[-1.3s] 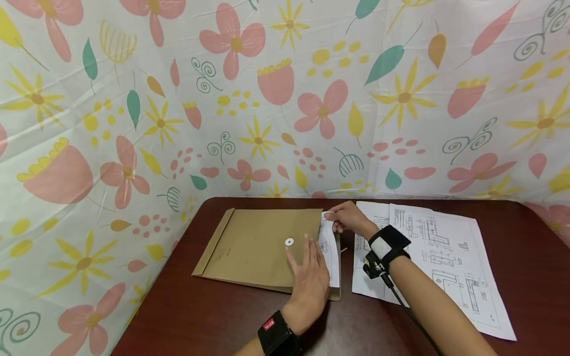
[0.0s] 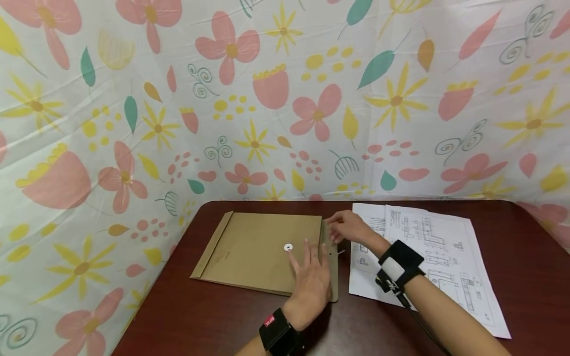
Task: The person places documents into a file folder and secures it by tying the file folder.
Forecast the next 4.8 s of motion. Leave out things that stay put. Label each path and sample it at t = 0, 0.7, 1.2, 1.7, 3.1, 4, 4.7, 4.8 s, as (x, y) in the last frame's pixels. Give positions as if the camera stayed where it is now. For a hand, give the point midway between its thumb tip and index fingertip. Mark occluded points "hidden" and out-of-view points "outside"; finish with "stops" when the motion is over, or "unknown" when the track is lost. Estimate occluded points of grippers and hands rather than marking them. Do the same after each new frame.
white sheet with full-page technical drawing: (437, 263) (437, 263) (437, 263) (437, 263) (424, 250) (355, 237) (362, 239) (365, 240)
left hand: (335, 264) (383, 270) (396, 257) (400, 250) (393, 243) (327, 233) (291, 215) (288, 218)
right hand: (339, 223) (426, 221) (485, 245) (480, 264) (466, 246) (390, 225) (379, 210) (378, 208)

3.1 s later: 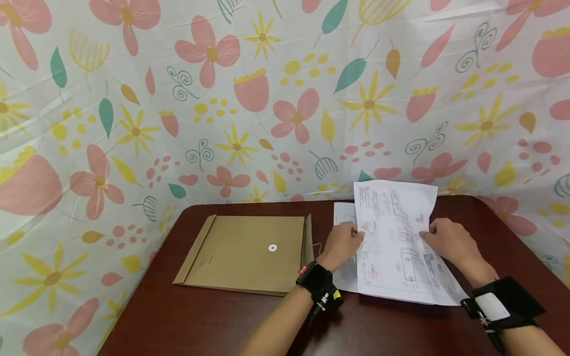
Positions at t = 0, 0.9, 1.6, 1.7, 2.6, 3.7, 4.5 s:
white sheet with full-page technical drawing: (397, 241) (335, 232) (340, 233) (343, 234) (356, 239) (336, 244) (331, 220)
left hand: (370, 237) (309, 230) (273, 214) (271, 217) (302, 267) (277, 250) (272, 252)
right hand: (435, 237) (366, 220) (356, 207) (356, 204) (357, 204) (388, 188) (390, 187)

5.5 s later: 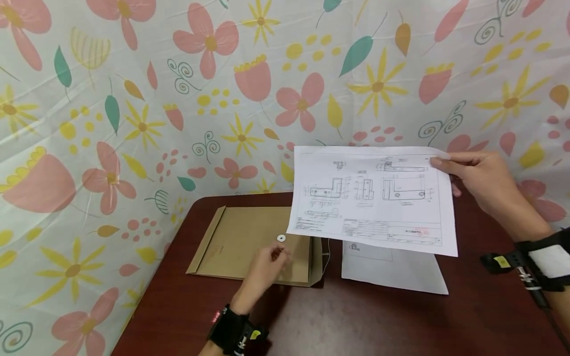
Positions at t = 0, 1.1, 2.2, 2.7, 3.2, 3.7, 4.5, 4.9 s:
white sheet with full-page technical drawing: (371, 198) (385, 204) (368, 234) (364, 240) (365, 242) (358, 236) (339, 234) (332, 235)
left hand: (298, 252) (321, 277) (313, 252) stops
right hand: (438, 159) (452, 173) (428, 218) (419, 220) (418, 222) (412, 219) (384, 212) (368, 210)

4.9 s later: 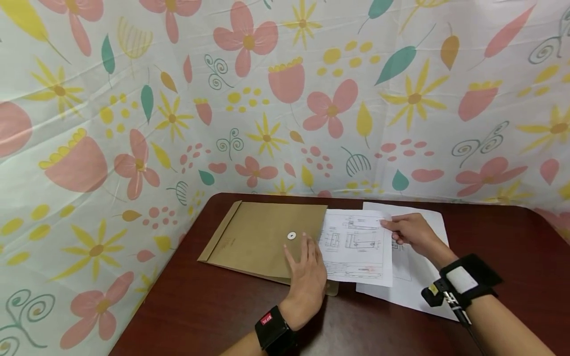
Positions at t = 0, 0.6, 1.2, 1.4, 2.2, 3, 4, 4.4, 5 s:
white sheet with full-page technical drawing: (350, 245) (344, 246) (342, 248) (343, 250) (335, 249) (327, 239) hidden hidden hidden
left hand: (328, 262) (328, 262) (326, 260) (327, 260) (332, 261) (335, 265) (336, 265) (338, 267) (370, 268)
right hand: (391, 223) (374, 219) (370, 221) (367, 223) (351, 224) (337, 226) (331, 232) (337, 234) (417, 214)

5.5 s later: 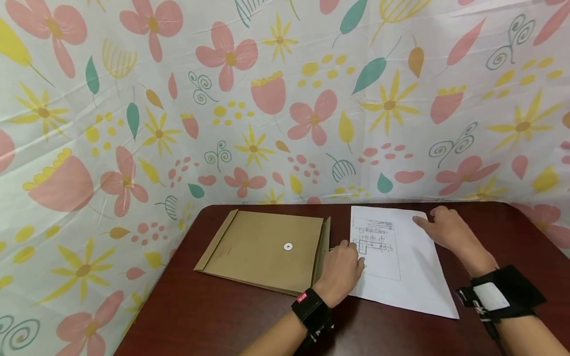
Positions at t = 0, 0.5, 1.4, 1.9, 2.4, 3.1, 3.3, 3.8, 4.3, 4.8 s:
white sheet with small technical drawing: (396, 256) (396, 256) (396, 256) (396, 253) (396, 245) (374, 242) (369, 245) (375, 269) (374, 269) (356, 244)
left hand: (367, 259) (368, 251) (369, 248) (373, 253) (368, 248) (354, 248) (339, 238) (310, 235) (321, 260) (302, 246)
right hand: (437, 216) (433, 244) (429, 255) (439, 253) (437, 250) (416, 231) (409, 227) (397, 231) (391, 227) (427, 178)

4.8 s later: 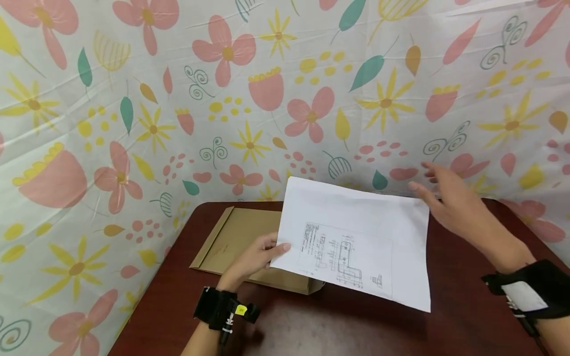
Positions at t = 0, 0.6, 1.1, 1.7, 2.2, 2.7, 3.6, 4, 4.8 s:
white sheet with small technical drawing: (354, 240) (349, 227) (366, 226) (387, 222) (392, 226) (398, 229) (384, 252) (378, 258) (353, 249)
left hand: (301, 243) (297, 240) (299, 244) (326, 274) (327, 281) (327, 268) (323, 265) (317, 262) (321, 264)
right hand: (423, 175) (421, 211) (434, 210) (459, 219) (463, 226) (470, 232) (447, 252) (441, 254) (406, 244)

